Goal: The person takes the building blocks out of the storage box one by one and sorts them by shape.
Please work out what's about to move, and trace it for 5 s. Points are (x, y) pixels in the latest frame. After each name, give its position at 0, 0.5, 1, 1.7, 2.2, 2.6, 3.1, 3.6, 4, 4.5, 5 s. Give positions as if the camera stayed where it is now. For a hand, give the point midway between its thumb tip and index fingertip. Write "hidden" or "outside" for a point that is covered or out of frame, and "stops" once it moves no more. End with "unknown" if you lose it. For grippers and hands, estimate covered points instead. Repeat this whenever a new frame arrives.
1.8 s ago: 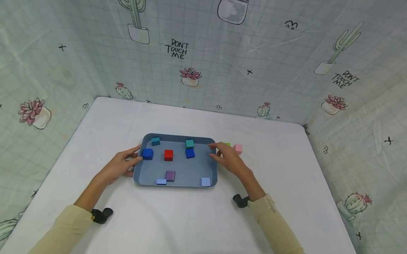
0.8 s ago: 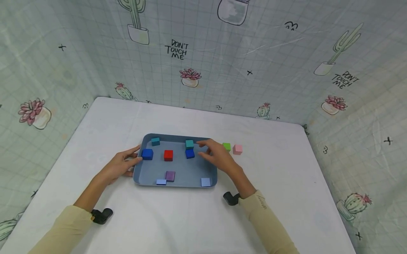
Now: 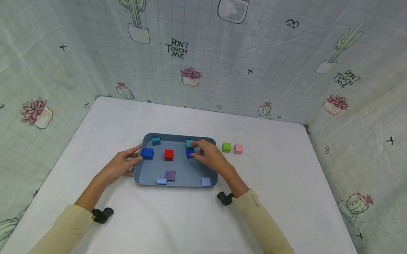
right hand: (189, 150) (185, 151) (182, 152) (178, 151) (177, 153) (174, 154) (172, 154) stops

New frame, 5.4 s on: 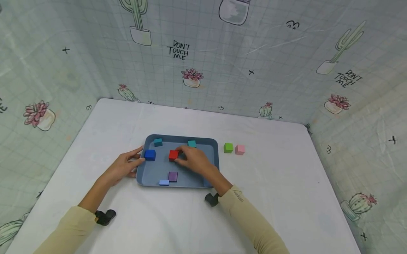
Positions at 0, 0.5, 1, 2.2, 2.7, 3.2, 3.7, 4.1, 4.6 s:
red cube block: (174, 155) (177, 155) (179, 154) (185, 154) (188, 152) (191, 151) (196, 150) (200, 149) (201, 151)
right hand: (174, 156) (177, 155) (180, 155) (185, 154) (189, 153) (192, 153) (197, 152) (200, 151) (202, 152)

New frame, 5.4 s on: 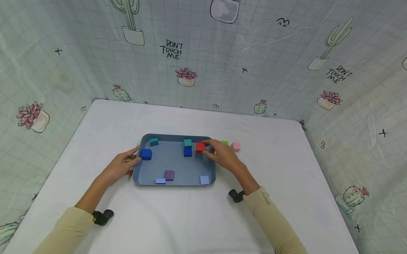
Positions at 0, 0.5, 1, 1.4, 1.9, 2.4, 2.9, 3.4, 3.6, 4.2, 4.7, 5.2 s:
red cube block: (201, 147) (204, 147) (206, 147) (211, 146) (215, 146) (220, 146) (226, 147) (230, 146) (232, 145) (240, 144) (246, 144) (248, 145)
right hand: (202, 149) (206, 148) (207, 148) (212, 147) (217, 147) (221, 147) (227, 148) (232, 147) (234, 147) (243, 144) (248, 144) (250, 146)

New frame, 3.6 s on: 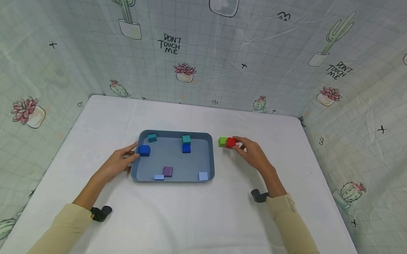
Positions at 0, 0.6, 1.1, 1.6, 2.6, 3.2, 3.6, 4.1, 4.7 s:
red cube block: (231, 143) (239, 141) (245, 141) (247, 142) (244, 143) stops
right hand: (232, 144) (242, 141) (247, 141) (249, 143) (246, 143) (249, 138) (243, 135) (224, 134) (213, 135)

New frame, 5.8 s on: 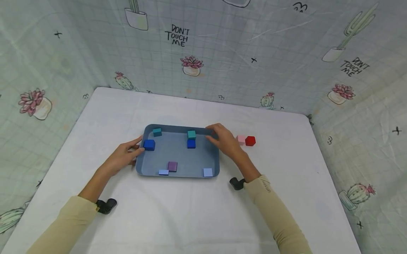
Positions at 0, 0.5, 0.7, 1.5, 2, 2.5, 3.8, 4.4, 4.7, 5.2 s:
teal cube block: (191, 135) (191, 135) (191, 135) (191, 135) (192, 135) (191, 136) (200, 139) (201, 138) (203, 139) (206, 138)
right hand: (205, 134) (200, 135) (197, 136) (192, 137) (192, 136) (192, 136) (200, 139) (203, 140) (204, 140) (207, 139)

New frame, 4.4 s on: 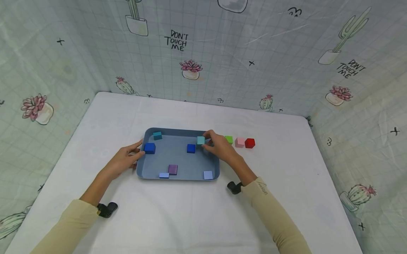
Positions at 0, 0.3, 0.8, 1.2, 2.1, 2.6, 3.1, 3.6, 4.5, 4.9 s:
teal cube block: (201, 140) (202, 141) (206, 140) (207, 139) (216, 138) (223, 137) (233, 135) (240, 135) (256, 137) (261, 137)
right hand: (202, 142) (204, 142) (207, 141) (209, 140) (217, 139) (225, 138) (235, 136) (242, 136) (258, 137) (262, 137)

